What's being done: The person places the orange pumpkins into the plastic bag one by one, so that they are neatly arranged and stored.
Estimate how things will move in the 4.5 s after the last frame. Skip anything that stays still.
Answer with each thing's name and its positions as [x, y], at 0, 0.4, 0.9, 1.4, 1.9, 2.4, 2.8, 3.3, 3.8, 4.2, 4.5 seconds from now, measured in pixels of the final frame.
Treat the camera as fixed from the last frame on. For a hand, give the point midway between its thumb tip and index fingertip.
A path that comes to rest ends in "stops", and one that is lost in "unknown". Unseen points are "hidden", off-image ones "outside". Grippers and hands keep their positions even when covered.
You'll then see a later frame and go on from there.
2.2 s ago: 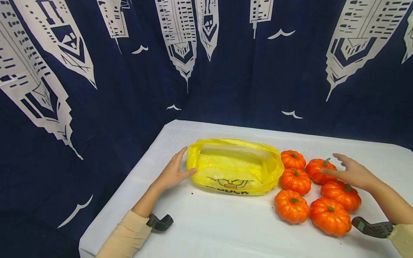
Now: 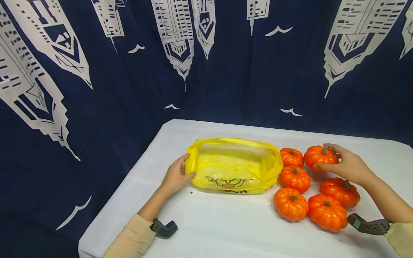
orange pumpkin: [321, 158] [313, 155] [297, 153] [281, 151] [263, 153] [249, 156] [242, 157] [231, 159] [220, 157] [216, 156] [213, 154]
right hand: [325, 156] [316, 152] [300, 148] [284, 148] [265, 150] [252, 153] [245, 154] [234, 156] [223, 154] [220, 153] [218, 151]

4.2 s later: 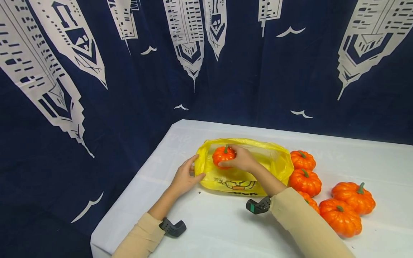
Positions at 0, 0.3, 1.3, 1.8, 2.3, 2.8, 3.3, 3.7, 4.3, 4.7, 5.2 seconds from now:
right hand: [228, 154] [226, 151] [223, 149] [223, 149] [224, 149] [228, 149] [238, 149] [248, 148] [272, 146] [292, 150] [315, 156]

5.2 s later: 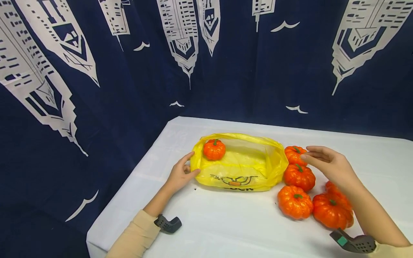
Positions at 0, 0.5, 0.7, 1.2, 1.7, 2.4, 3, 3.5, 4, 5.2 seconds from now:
orange pumpkin: [335, 191] [335, 191] [335, 191] [335, 191] [335, 191] [347, 191] [346, 191] [349, 188] [353, 185] hidden
right hand: [308, 151] [337, 162] [350, 167] [370, 176] [363, 182] [357, 184] [357, 186] unknown

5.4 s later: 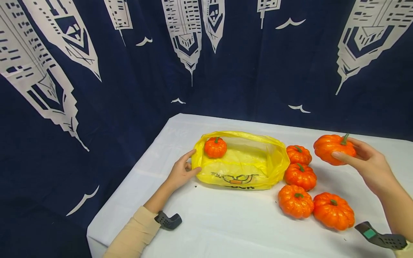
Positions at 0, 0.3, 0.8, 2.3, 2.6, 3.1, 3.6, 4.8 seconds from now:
orange pumpkin: hidden [321, 145] [299, 144] [249, 150] [245, 149] [234, 151] [235, 149] [237, 149]

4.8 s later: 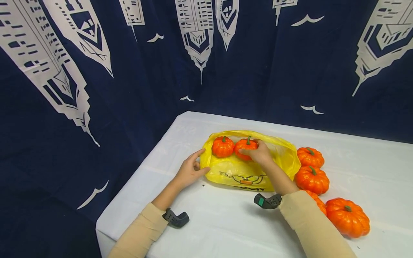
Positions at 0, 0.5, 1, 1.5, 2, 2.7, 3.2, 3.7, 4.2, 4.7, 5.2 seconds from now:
right hand: [252, 144] [254, 143] [253, 143] [254, 143] [254, 143] [258, 148] [267, 153] [291, 155] [323, 166] [342, 179] [357, 193]

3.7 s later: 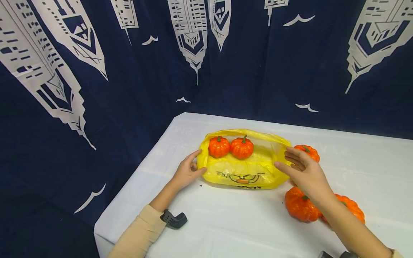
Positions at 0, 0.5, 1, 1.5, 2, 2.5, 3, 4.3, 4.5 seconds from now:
right hand: [286, 153] [318, 163] [337, 175] [351, 188] [352, 193] [347, 196] [344, 200] [347, 199] [348, 194]

